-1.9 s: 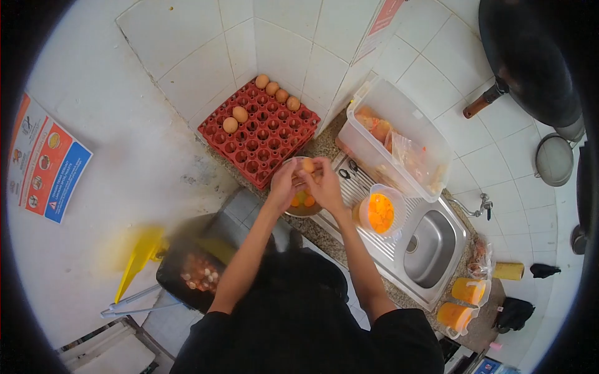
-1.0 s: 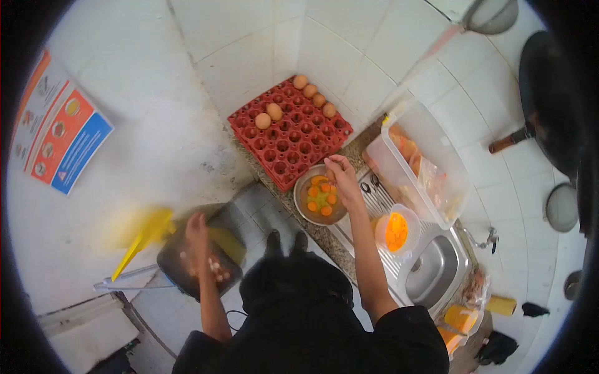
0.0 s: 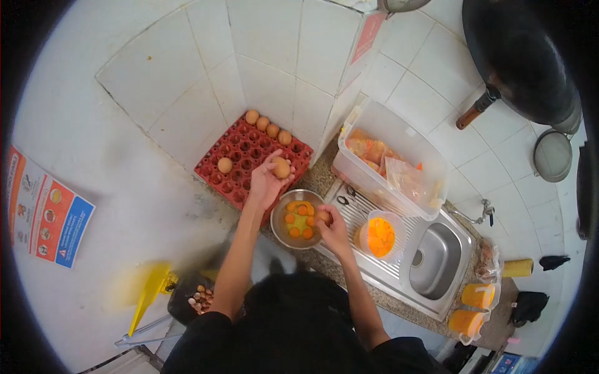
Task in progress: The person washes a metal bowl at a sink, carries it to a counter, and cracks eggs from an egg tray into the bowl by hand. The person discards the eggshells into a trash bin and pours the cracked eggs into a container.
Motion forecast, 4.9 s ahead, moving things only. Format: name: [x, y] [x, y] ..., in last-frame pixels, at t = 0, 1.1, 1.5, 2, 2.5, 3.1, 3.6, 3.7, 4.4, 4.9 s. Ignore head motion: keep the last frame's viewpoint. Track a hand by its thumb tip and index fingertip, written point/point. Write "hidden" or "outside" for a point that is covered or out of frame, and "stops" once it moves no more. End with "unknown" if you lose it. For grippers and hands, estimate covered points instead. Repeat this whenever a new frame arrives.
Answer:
metal bowl: [299, 219] [299, 219] [299, 219] [300, 218] [334, 229] [416, 239] [426, 238] [436, 237] [302, 220] [301, 221]
brown egg: [324, 216] [310, 213] [309, 219] [318, 248] [351, 269] hidden hidden hidden hidden [316, 232]
brown egg: [281, 168] [296, 200] [291, 203] [253, 198] [222, 193] [235, 195] [233, 194] [233, 195] [281, 207] [305, 217]
left hand: [273, 160]/[281, 151] [295, 199]/[297, 191] [282, 197]/[286, 191] [240, 193]/[246, 190] [209, 191]/[215, 186] [222, 190]/[228, 185] [221, 190]/[226, 183] [220, 191]/[226, 184] [271, 202]/[274, 197] [304, 212]/[302, 208]
right hand: [315, 220]/[319, 210] [302, 197]/[297, 198] [304, 199]/[295, 199] [315, 233]/[314, 230] [351, 252]/[347, 246] [427, 265]/[444, 252] [432, 264]/[451, 253] [429, 265]/[436, 257] [316, 237]/[320, 232] [308, 213]/[304, 208]

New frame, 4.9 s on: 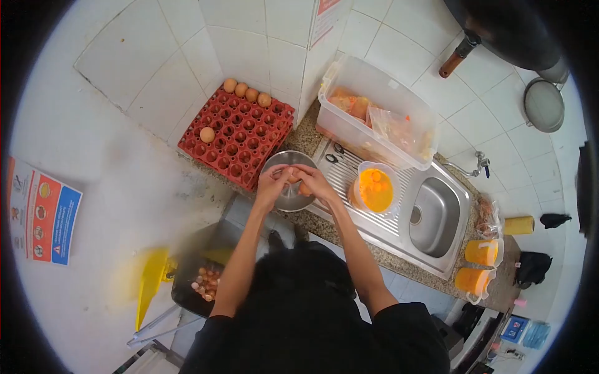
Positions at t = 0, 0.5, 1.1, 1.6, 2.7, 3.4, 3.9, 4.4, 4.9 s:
brown egg: [305, 190] hidden hidden hidden hidden [299, 172] [301, 178] hidden hidden
brown egg: [292, 175] [286, 174] [277, 165] hidden hidden hidden hidden hidden hidden
brown egg: [229, 85] [229, 85] [229, 85] [229, 85] [282, 169] [289, 176] [298, 168] [294, 166] [288, 162]
left hand: [290, 169]/[289, 166] [279, 174]/[283, 165] [270, 158]/[281, 159] [177, 273]/[181, 268] [252, 160]/[270, 160] [273, 164]/[280, 164] [291, 171]/[290, 163] [289, 173]/[290, 162] [283, 170]/[279, 157]
right hand: [295, 170]/[290, 167] [288, 172]/[288, 168] [276, 171]/[286, 158] [234, 98]/[235, 94] [275, 169]/[280, 159] [300, 165]/[300, 160] [295, 168]/[292, 164] [297, 169]/[292, 158] [301, 169]/[292, 155]

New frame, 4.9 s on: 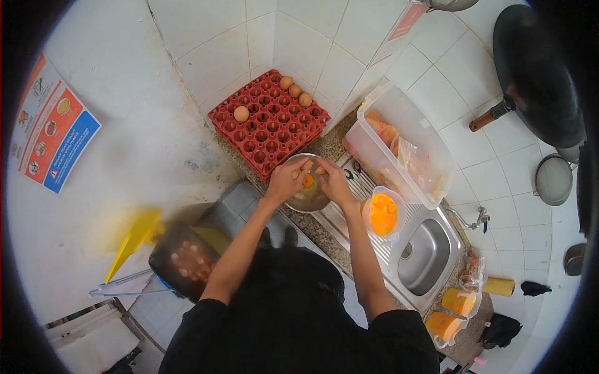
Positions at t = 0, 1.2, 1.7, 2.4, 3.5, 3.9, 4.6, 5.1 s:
brown egg: hidden hidden hidden [236, 183] [305, 170] [307, 170] [310, 162] hidden
brown egg: [241, 113] [240, 113] [272, 73] stops
brown egg: [295, 91] [295, 91] [295, 93] [297, 98] [321, 184] [321, 182] [321, 178] [333, 187]
left hand: [307, 170]/[307, 158] [185, 272]/[187, 279] [197, 286]/[202, 289] [222, 174]/[234, 169] [306, 162]/[309, 159] [307, 172]/[309, 163] [304, 156]/[313, 157] [173, 227]/[174, 220]
right hand: [322, 176]/[318, 159] [236, 120]/[241, 105] [271, 74]/[277, 71] [289, 104]/[298, 90] [314, 167]/[310, 166] [312, 174]/[313, 168] [312, 170]/[320, 156] [336, 181]/[338, 176]

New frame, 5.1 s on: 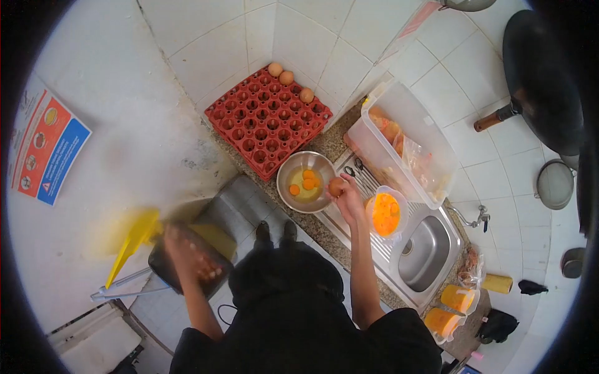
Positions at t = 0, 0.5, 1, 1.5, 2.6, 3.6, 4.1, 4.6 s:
metal bowl: [306, 182] [306, 182] [306, 182] [306, 182] [306, 182] [306, 181] [353, 193] [423, 214]
brown egg: [336, 187] [380, 85] [338, 146] [315, 169] [316, 168] hidden hidden hidden
left hand: [172, 229]/[173, 222] [190, 252]/[183, 252] [276, 178]/[277, 166] [315, 172]/[314, 161] [309, 176]/[312, 162] [177, 222]/[182, 216] [207, 277]/[200, 277] [202, 261]/[190, 253]
right hand: [339, 181]/[341, 175] [380, 82]/[390, 86] [351, 141]/[340, 139] [320, 173]/[318, 164] [324, 178]/[326, 162] [321, 200]/[322, 198] [368, 221]/[369, 216] [432, 246]/[449, 235]

